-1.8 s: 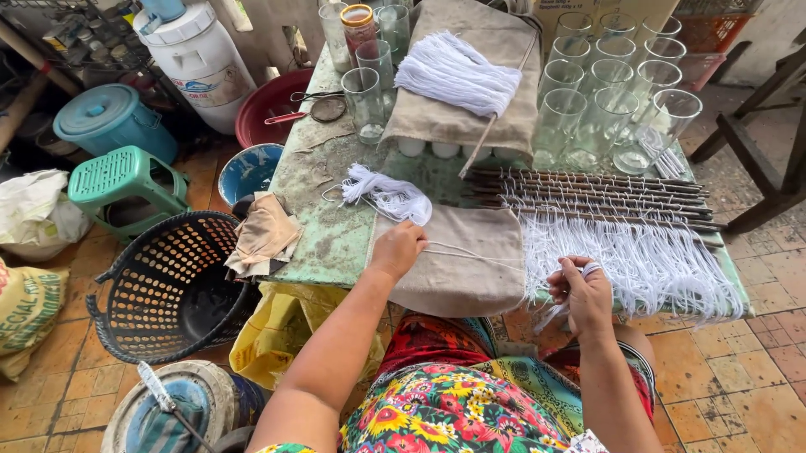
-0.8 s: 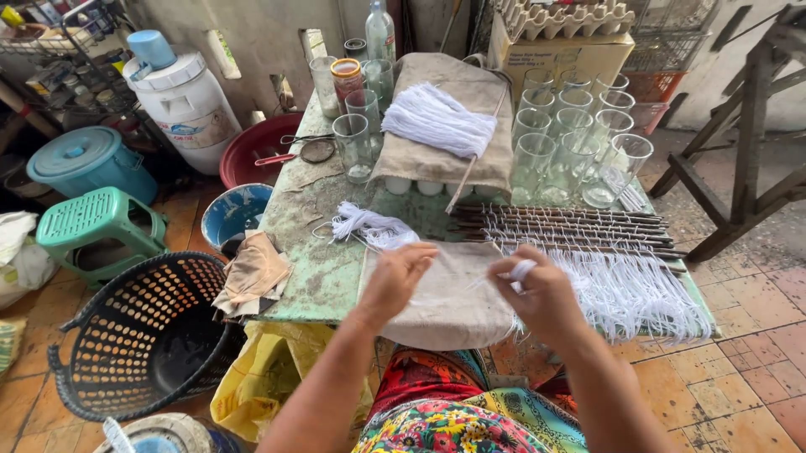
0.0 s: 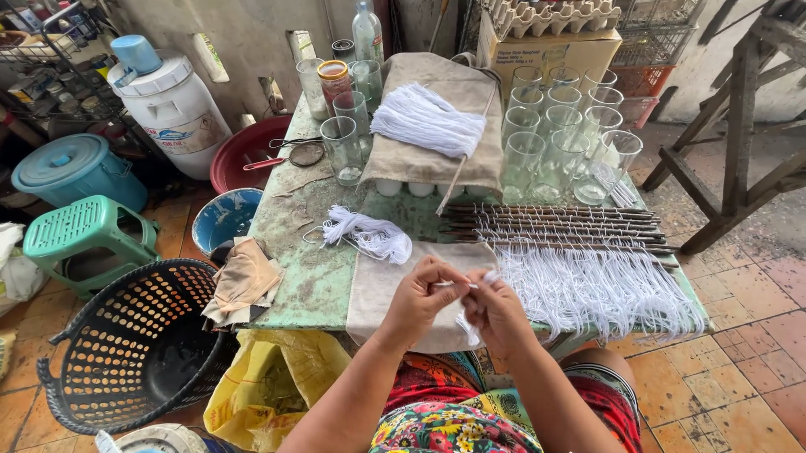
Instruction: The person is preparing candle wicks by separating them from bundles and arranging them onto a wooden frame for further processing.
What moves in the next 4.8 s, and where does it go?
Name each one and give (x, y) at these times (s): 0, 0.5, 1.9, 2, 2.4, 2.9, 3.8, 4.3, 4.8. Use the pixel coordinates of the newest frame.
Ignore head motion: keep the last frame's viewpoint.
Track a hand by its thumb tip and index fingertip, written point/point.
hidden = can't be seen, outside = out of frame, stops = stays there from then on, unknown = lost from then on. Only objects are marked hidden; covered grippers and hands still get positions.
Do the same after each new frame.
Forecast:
looped bunch of knotted white wicks: (487, 279) (493, 285) (460, 319) (471, 322) (538, 287) (540, 271) (479, 285) stops
left hand: (467, 287)/(468, 280) (454, 274)/(452, 268) (458, 285)/(455, 286) (465, 295)/(459, 293) (457, 304)/(453, 308) (395, 268)/(398, 270) stops
right hand: (468, 286)/(465, 288) (464, 285)/(462, 284) (441, 354)/(440, 349) (438, 359)/(434, 328) (602, 260)/(551, 234) (510, 270)/(510, 268) (456, 288)/(456, 272) stops

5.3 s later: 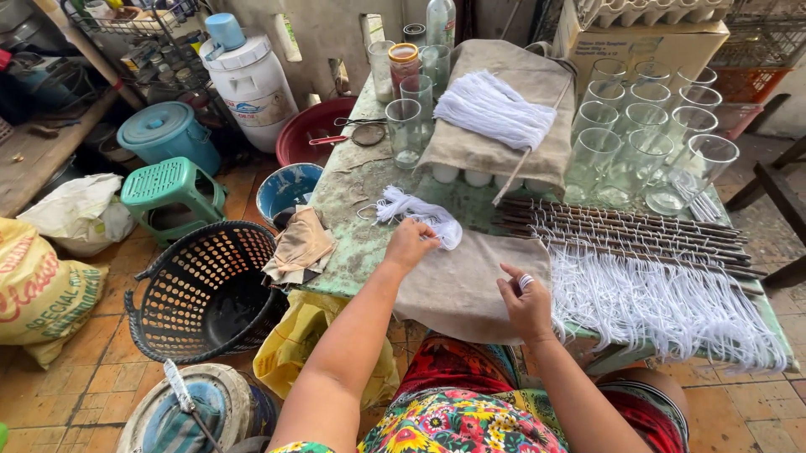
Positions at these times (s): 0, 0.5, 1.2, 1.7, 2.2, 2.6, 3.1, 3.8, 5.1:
looped bunch of knotted white wicks: (525, 282) (523, 282) (538, 283) (529, 282) (528, 282) (529, 285) (531, 281) (528, 286) (544, 277)
single white wick: hidden (290, 110) (429, 281) (424, 279) (424, 278) (421, 278) (418, 278) (419, 278) (428, 278)
left hand: (439, 237)/(432, 231) (256, 43)/(254, 54) (514, 275)/(509, 276) (509, 276)/(507, 279) (514, 282)/(511, 281) (504, 266)/(501, 273) (500, 263)/(496, 269) (507, 268)/(502, 276) (498, 270)/(496, 268)
right hand: (501, 281)/(502, 264) (499, 282)/(500, 266) (512, 281)/(514, 260) (502, 284)/(502, 271) (502, 279)/(502, 279) (501, 278)/(500, 279) (503, 277)/(504, 277) (499, 288)/(503, 288) (525, 270)/(518, 276)

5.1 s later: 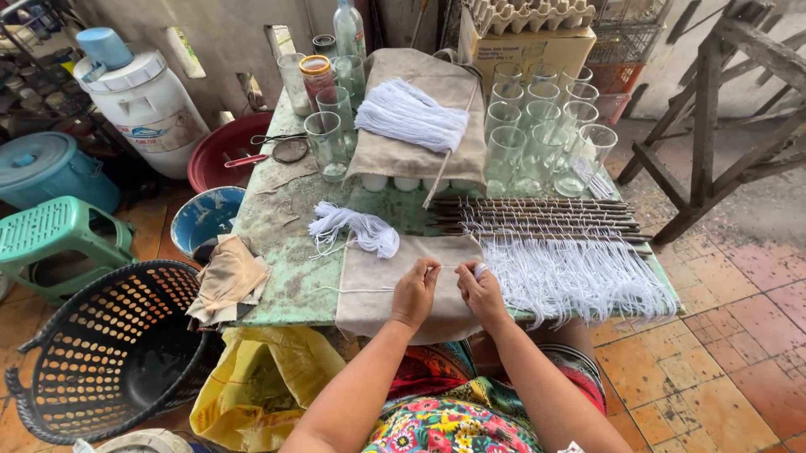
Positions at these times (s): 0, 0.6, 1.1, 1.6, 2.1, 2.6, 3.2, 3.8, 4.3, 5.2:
looped bunch of knotted white wicks: (480, 271) (504, 270) (507, 274) (510, 271) (505, 270) (530, 264) (468, 284) (449, 313) (479, 280) (464, 297)
single white wick: (371, 289) (423, 272) (434, 288) (435, 311) (426, 266) (425, 261) (372, 293) (431, 289) (447, 283) (451, 286)
left hand: (437, 271)/(436, 269) (357, 287)/(361, 284) (394, 295)/(392, 292) (388, 340)/(380, 343) (366, 271)/(362, 272) (356, 267)/(352, 267) (442, 283)/(449, 283) (452, 290)/(451, 285) (446, 287)/(443, 287) (455, 286)/(457, 282)
right hand: (462, 267)/(457, 273) (495, 260)/(490, 263) (494, 259)/(493, 263) (496, 261)/(497, 263) (487, 262)/(488, 264) (507, 256)/(506, 256) (438, 289)/(437, 286) (442, 289)/(442, 295) (452, 282)/(449, 282) (478, 274)/(473, 289)

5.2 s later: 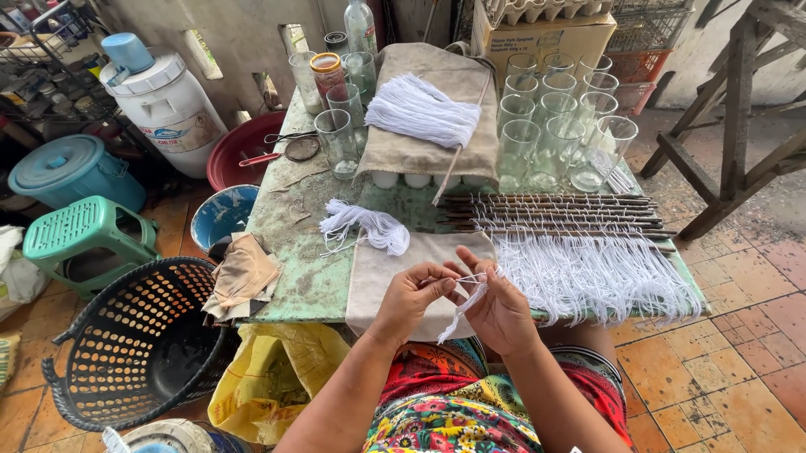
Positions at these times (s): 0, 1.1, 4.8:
looped bunch of knotted white wicks: (474, 292) (465, 279) (469, 272)
left hand: (464, 280)/(467, 277) (396, 246)/(400, 240) unknown
right hand: (488, 269)/(484, 284) (435, 290)/(438, 263) (443, 284)/(454, 252)

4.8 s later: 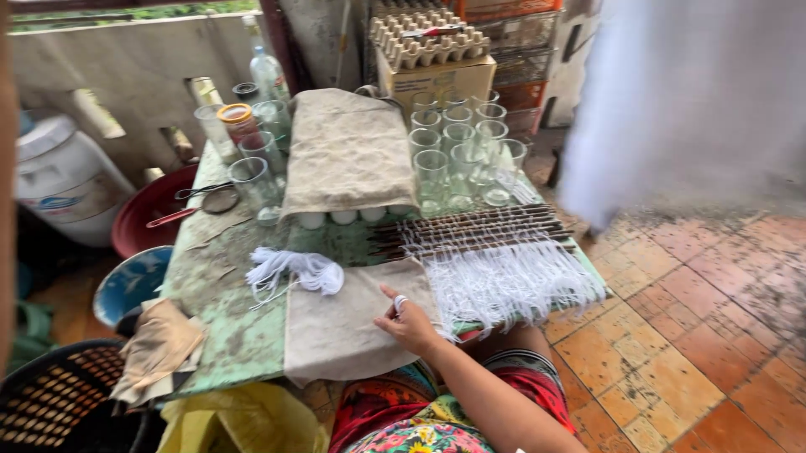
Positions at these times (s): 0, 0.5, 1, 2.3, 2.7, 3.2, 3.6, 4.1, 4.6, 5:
small bundle of white wicks: (297, 269) (297, 269) (297, 269) (297, 269) (297, 269) (285, 271) (294, 276) (289, 286) (278, 265) (263, 273)
stick with thick hank of white wicks: hidden (241, 25) (310, 149) (331, 152) stops
looped bunch of knotted white wicks: (399, 303) (394, 302) (392, 308) (394, 310) (395, 312) (393, 312) (394, 314) (375, 300) (477, 270) (407, 307)
single white wick: hidden hidden hidden hidden hidden hidden (288, 251) (352, 295) (374, 272) (359, 296)
right hand: (375, 319)/(383, 286) (370, 320)/(376, 286) (371, 325)/(377, 311) (369, 325)/(373, 292) (372, 328)/(374, 295) (368, 328)/(371, 295) (371, 328)/(373, 297) (347, 309)/(346, 304) (449, 265)/(443, 268) (385, 315)/(381, 320)

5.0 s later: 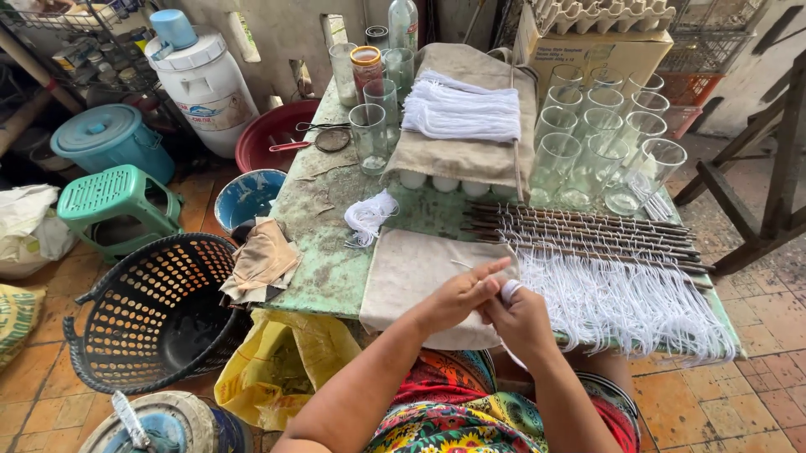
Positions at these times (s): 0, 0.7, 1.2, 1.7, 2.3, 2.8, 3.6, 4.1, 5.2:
looped bunch of knotted white wicks: (510, 291) (572, 291) (564, 289) (528, 291) (536, 293) (538, 293) (543, 294) (554, 298) (720, 311)
single white wick: (463, 266) (477, 278) (464, 278) (450, 279) (472, 296) (493, 287) (506, 281) (508, 284) hidden
left hand: (497, 279)/(513, 264) (422, 285)/(419, 283) (412, 277)/(407, 275) (398, 282)/(394, 280) (445, 272)/(448, 266) (493, 288)/(490, 287) (503, 280)/(504, 277) (511, 290)/(508, 286) (416, 229)/(408, 228)
right hand: (485, 292)/(478, 295) (544, 281)/(540, 285) (547, 281)/(545, 283) (510, 288)/(507, 287) (501, 291)/(503, 293) (505, 286)/(506, 284) (511, 285)/(511, 286) (516, 286)/(515, 286) (699, 281)/(736, 264)

